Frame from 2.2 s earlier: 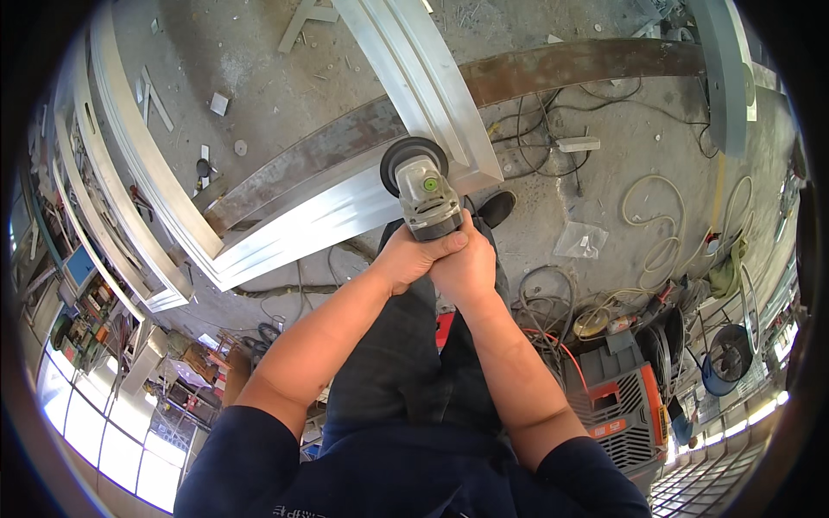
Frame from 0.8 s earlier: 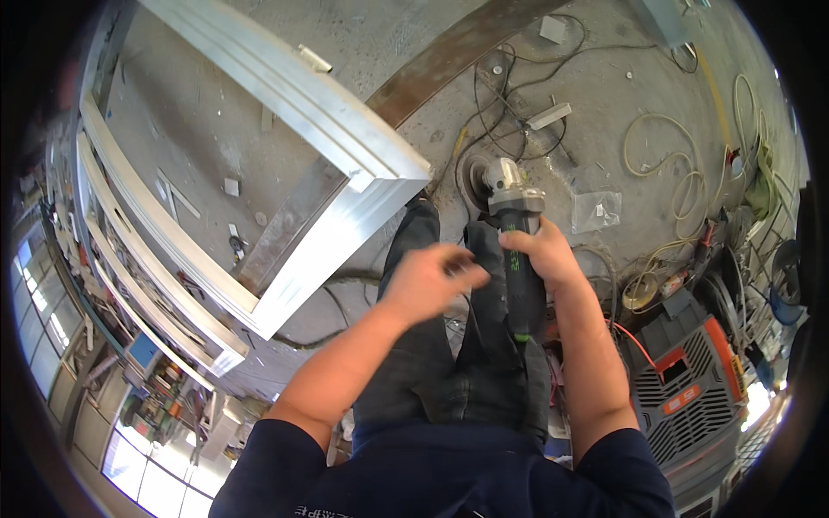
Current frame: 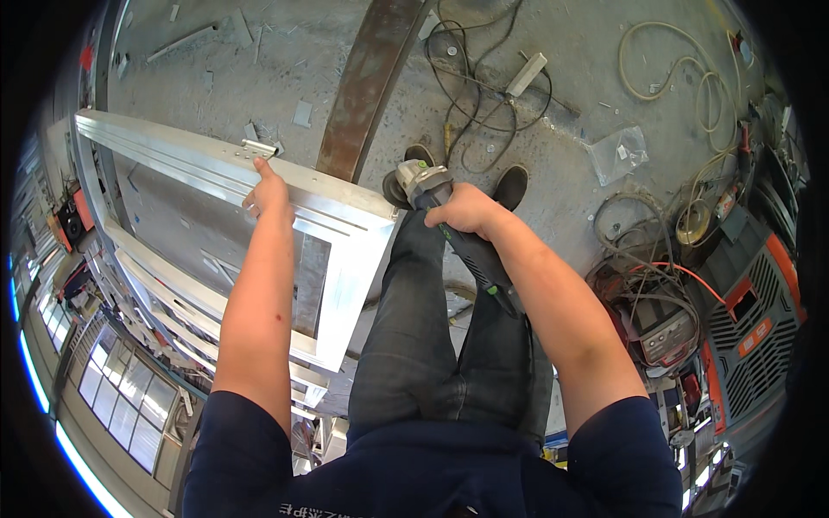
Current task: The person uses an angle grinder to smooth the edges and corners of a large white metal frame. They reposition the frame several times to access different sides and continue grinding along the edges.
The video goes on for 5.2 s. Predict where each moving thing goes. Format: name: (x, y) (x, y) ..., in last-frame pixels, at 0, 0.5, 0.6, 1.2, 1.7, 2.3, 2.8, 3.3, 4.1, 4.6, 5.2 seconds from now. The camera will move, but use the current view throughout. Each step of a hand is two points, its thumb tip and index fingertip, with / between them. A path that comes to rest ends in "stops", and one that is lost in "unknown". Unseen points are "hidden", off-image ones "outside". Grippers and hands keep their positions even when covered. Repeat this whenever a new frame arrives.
left hand: (255, 155)/(244, 208) (251, 167)/(263, 172) stops
right hand: (428, 222)/(441, 210) (429, 232)/(444, 211) (425, 231)/(441, 212) (426, 232)/(440, 217) (430, 237)/(444, 221) (421, 233)/(437, 215) (427, 236)/(443, 215) (426, 241)/(441, 219) (438, 213)/(450, 201) (429, 216)/(443, 206) (423, 215)/(440, 206)

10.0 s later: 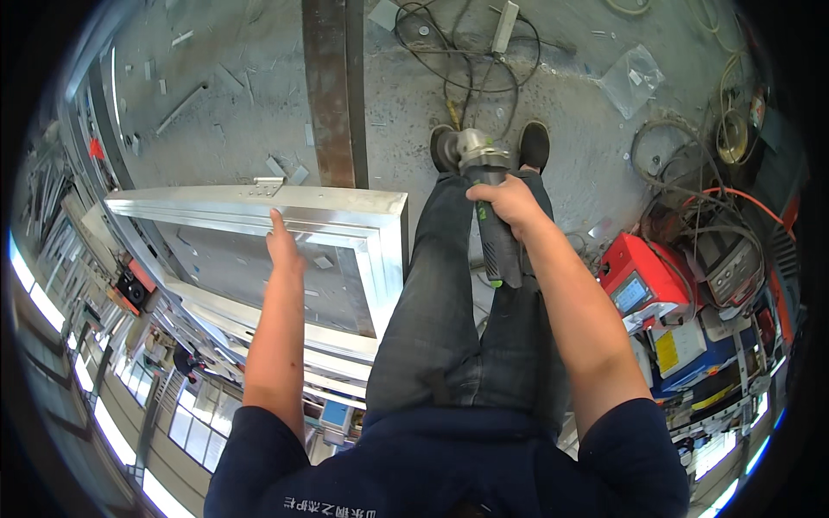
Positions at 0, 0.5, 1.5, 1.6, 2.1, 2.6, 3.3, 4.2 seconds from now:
angle grinder: (487, 192) (450, 231) (424, 241) (430, 238) (477, 208) (444, 184) stops
left hand: (276, 209)/(285, 213) (449, 275)/(435, 265) (431, 289)/(408, 266) (433, 291)/(410, 267) (504, 243)/(488, 213) (483, 202)/(483, 196) (482, 204)/(481, 197) (485, 212)/(483, 200)
right hand: (469, 194)/(477, 190) (436, 230)/(437, 225) (413, 247)/(416, 233) (415, 247)/(418, 233) (460, 213)/(467, 195) (438, 198)/(451, 186) (439, 201)/(452, 187) (443, 204)/(454, 185)

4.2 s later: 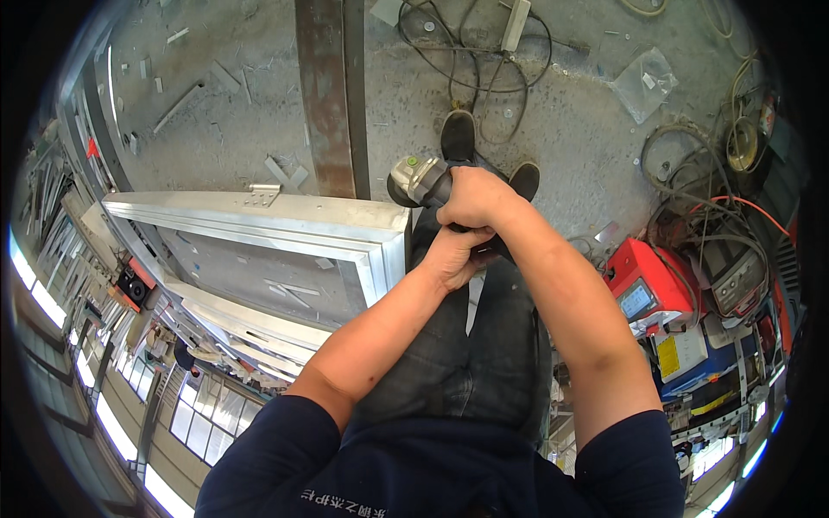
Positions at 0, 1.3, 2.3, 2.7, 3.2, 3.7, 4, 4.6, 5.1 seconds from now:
angle grinder: (449, 197) (444, 205) (445, 209) (441, 211) (459, 185) (449, 199) (450, 204) (464, 210) (444, 253)
left hand: (494, 227)/(491, 213) (494, 232)/(493, 215) (499, 245)/(498, 225) (494, 243)/(494, 225) (496, 212)/(499, 199) (495, 223)/(493, 210) (498, 229)/(495, 217) (496, 244)/(489, 224) (462, 288)/(443, 255)
right hand: (449, 218)/(460, 196) (449, 225)/(460, 201) (451, 237)/(462, 211) (449, 235)/(460, 209) (457, 206)/(470, 187) (450, 222)/(461, 202) (449, 226)/(461, 204) (450, 221)/(463, 201) (434, 247)/(433, 240)

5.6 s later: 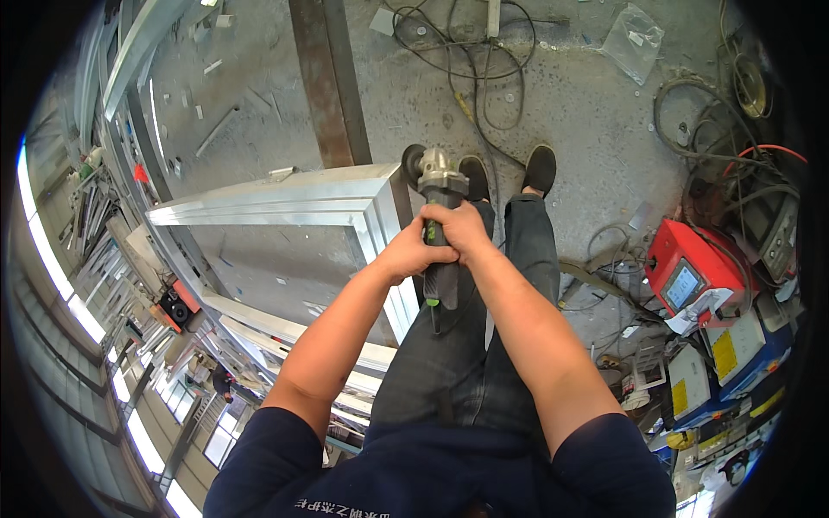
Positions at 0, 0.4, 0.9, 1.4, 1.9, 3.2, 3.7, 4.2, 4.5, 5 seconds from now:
angle grinder: (440, 216) (492, 210) (405, 241) (402, 238) (389, 253) (391, 256) (393, 250) (402, 258) (401, 253) (396, 254)
left hand: (455, 257)/(436, 221) (505, 278)/(471, 215) (424, 258)/(439, 242) (417, 254)/(433, 239) (400, 262)/(419, 246) (398, 265)/(418, 249) (402, 259)/(422, 242) (408, 262)/(429, 247) stops
right hand: (425, 207)/(431, 206) (475, 213)/(485, 200) (425, 268)/(433, 241) (422, 263)/(430, 237) (413, 270)/(416, 247) (409, 274)/(414, 251) (417, 271)/(417, 248) (424, 271)/(427, 249) (423, 272)/(426, 249) (416, 276)/(423, 253)

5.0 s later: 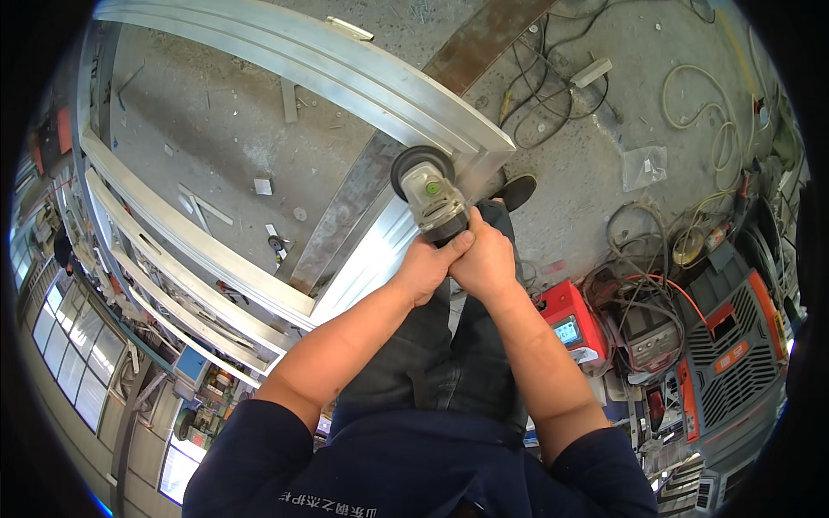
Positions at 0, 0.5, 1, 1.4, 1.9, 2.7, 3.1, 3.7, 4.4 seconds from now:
angle grinder: (439, 212) (436, 213) (439, 218) (450, 202) (534, 262) (489, 325) (397, 350) (357, 327) (351, 337)
left hand: (470, 234)/(469, 225) (466, 235)/(464, 225) (471, 229)/(472, 222) (478, 225)/(481, 219) (555, 315)/(527, 268) (508, 380)/(481, 339) (432, 393)/(409, 361) (359, 355)/(372, 323) (350, 350)/(364, 334)
right hand: (449, 246)/(467, 226) (448, 247)/(465, 229) (462, 242)/(472, 221) (467, 236)/(480, 217) (521, 293)/(528, 259) (476, 328)/(480, 308) (388, 359)/(390, 339) (366, 341)/(367, 324) (364, 352)/(361, 338)

